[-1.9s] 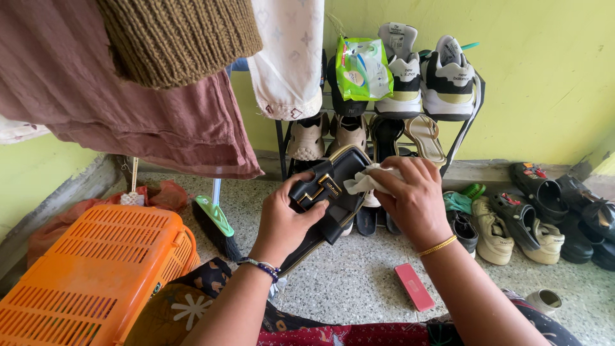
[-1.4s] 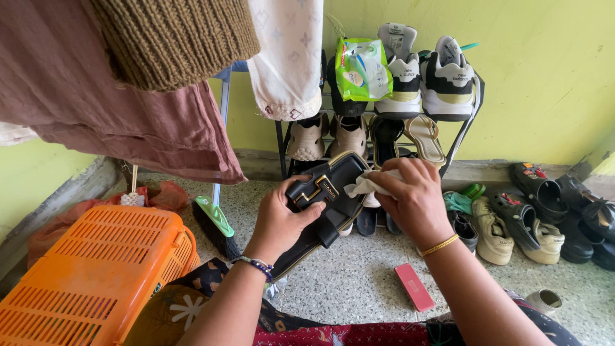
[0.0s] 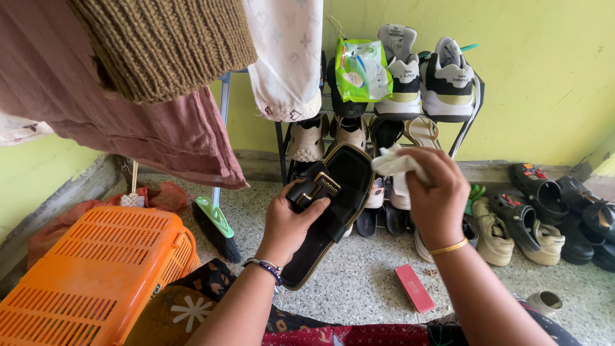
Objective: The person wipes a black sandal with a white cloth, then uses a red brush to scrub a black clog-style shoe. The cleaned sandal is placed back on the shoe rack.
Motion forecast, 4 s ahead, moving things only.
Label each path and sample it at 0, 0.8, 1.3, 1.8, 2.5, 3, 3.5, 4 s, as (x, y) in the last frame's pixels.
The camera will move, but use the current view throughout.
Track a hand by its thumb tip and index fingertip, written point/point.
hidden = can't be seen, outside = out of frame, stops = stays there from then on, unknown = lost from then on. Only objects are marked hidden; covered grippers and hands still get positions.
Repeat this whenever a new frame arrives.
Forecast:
white cloth: (396, 164) (356, 186) (324, 196) (319, 199) (319, 207) (317, 199) (315, 204) (315, 194)
left hand: (327, 201)/(320, 192) (269, 186)/(295, 183) (289, 183)/(328, 173) (284, 180)/(327, 173) (281, 179)/(318, 178) (286, 182)/(324, 176) (279, 177)/(315, 170) (284, 183)/(321, 173)
right hand: (412, 168)/(404, 151) (371, 190)/(358, 181) (343, 206)/(338, 185) (334, 230)/(319, 209) (337, 210)/(324, 196) (326, 225)/(318, 207) (335, 223)/(320, 207) (322, 217)/(313, 195)

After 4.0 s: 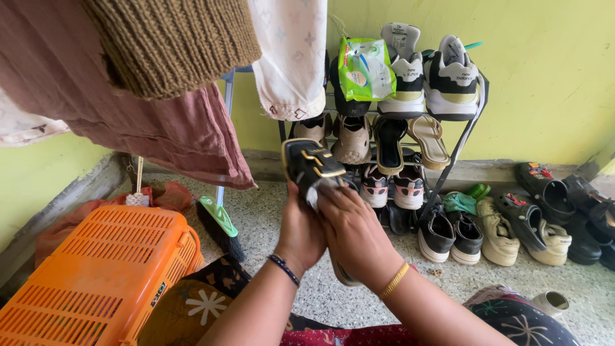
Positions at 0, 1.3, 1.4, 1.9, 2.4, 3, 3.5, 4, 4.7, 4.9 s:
black sandal with gold buckle: (324, 205) (331, 219) (331, 219) (327, 211) (307, 202) (271, 201) (269, 212) (270, 195) (307, 193) (310, 193)
white cloth: (318, 193) (315, 182) (315, 182) (309, 184) (303, 186) (275, 202) (268, 210) (280, 195) (310, 216) (325, 237)
left hand: (287, 182)/(325, 172) (297, 190)/(332, 183) (295, 190)/(331, 184) (301, 187)/(304, 173) (278, 185)/(286, 167) (229, 186)/(262, 173) (229, 196)/(271, 188) (238, 176)/(270, 166) (266, 166)/(316, 166) (267, 167)/(317, 159)
right hand: (325, 217)/(316, 194) (330, 217)/(330, 214) (331, 213)/(329, 203) (336, 211)/(336, 212) (320, 208)/(315, 195) (292, 229)/(281, 203) (280, 227)/(277, 209) (288, 219)/(284, 198) (329, 240)/(307, 217) (340, 244)/(329, 230)

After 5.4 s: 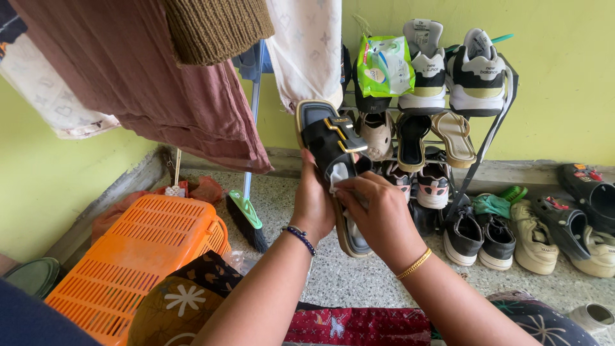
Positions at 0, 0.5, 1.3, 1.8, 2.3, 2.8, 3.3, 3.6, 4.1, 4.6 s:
black sandal with gold buckle: (333, 175) (321, 153) (334, 152) (330, 152) (337, 161) (331, 167) (318, 165) (296, 160) (298, 150) (306, 152)
white cloth: (339, 177) (343, 216) (353, 213) (358, 210) (363, 181) (358, 193) (336, 168) (332, 191) (331, 192) (334, 182)
left hand: (300, 148)/(346, 146) (290, 145)/(327, 136) (306, 141)/(333, 132) (296, 140)/(331, 130) (303, 147)/(338, 132) (297, 153)/(333, 141) (276, 147)/(320, 134) (251, 141)/(293, 126) (253, 137)/(294, 122) (268, 144)/(308, 134)
right hand: (341, 195)/(342, 186) (335, 207)/(339, 203) (348, 206)/(348, 203) (354, 207)/(353, 205) (362, 178)/(362, 170) (357, 179)/(358, 176) (349, 190)/(336, 171) (348, 220)/(327, 197) (348, 222)/(325, 200) (344, 215)/(324, 189)

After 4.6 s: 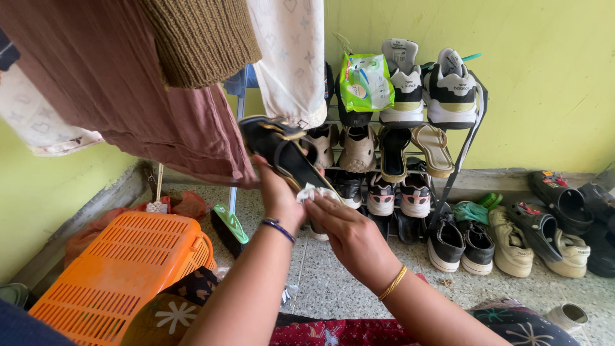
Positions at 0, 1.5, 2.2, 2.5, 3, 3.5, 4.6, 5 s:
black sandal with gold buckle: (289, 164) (280, 170) (292, 171) (282, 167) (288, 172) (283, 173) (288, 175) (310, 190)
white cloth: (316, 194) (323, 205) (325, 198) (325, 215) (334, 204) (332, 201) (349, 190) (332, 198)
left hand: (251, 158)/(291, 147) (237, 164)/(274, 149) (258, 168)/(289, 151) (237, 163)/(269, 147) (247, 162)/(286, 146) (235, 161)/(269, 145) (239, 168)/(275, 149) (272, 180)/(311, 167)
right hand: (327, 226)/(307, 201) (332, 230)/(320, 212) (327, 209)/(331, 204) (329, 226)/(328, 218) (340, 215)/(338, 208) (337, 215)/(335, 206) (363, 204)/(354, 193) (332, 229)/(319, 197)

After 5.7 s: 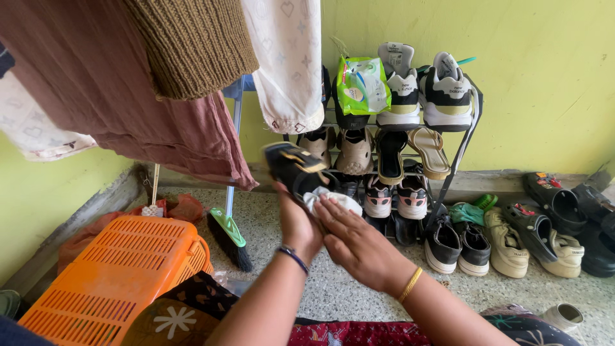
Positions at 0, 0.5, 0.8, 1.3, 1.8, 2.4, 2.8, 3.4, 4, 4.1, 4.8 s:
black sandal with gold buckle: (312, 194) (302, 197) (321, 201) (328, 202) (329, 197) (339, 197) (323, 201) (359, 225) (341, 225) (333, 225) (325, 236)
white cloth: (332, 201) (337, 230) (334, 179) (362, 160) (344, 201) (364, 192) (385, 186) (369, 190) (422, 151) (442, 145) (349, 189)
left hand: (274, 182)/(309, 171) (267, 180)/(301, 172) (300, 182)/(312, 171) (302, 186)/(301, 176) (308, 181)/(301, 164) (334, 194)/(317, 164) (308, 194)/(293, 172) (353, 210)/(345, 180) (316, 203)/(345, 192) (306, 194)/(354, 202) (305, 197)/(354, 212)
right hand: (332, 240)/(321, 203) (341, 244)/(329, 232) (350, 210)/(336, 186) (373, 188)/(371, 166) (345, 211)/(349, 189) (365, 181)/(358, 183) (393, 177)/(381, 181) (364, 201)/(371, 179) (414, 159)/(410, 146) (426, 149)/(427, 138) (352, 207)/(339, 172)

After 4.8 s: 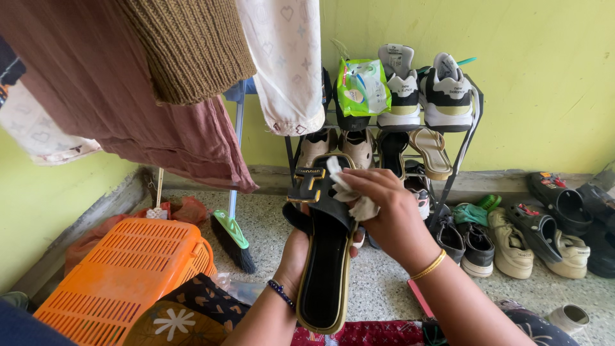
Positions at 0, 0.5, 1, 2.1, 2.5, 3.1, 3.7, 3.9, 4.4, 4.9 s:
black sandal with gold buckle: (326, 237) (329, 233) (322, 218) (327, 224) (327, 225) (328, 225) (342, 240) (341, 240) (337, 224) (333, 227)
white cloth: (350, 190) (359, 194) (342, 199) (330, 182) (326, 199) (396, 167) (396, 195) (396, 194) (401, 183) (406, 171)
left hand: (306, 199)/(355, 213) (302, 198)/(352, 211) (292, 194)/(320, 195) (295, 198)/(329, 195) (294, 193)/(326, 192) (299, 188)/(349, 197) (324, 197)/(362, 208) (326, 194)/(365, 211) (312, 195)/(324, 178) (302, 196)/(343, 198)
right hand: (352, 208)/(340, 173) (369, 203)/(361, 179) (349, 215)/(341, 181) (346, 205)/(334, 180) (344, 217)/(335, 197) (385, 187)/(380, 142) (375, 211)/(369, 186) (379, 216)/(364, 175) (367, 203)/(376, 178) (388, 169)/(382, 149)

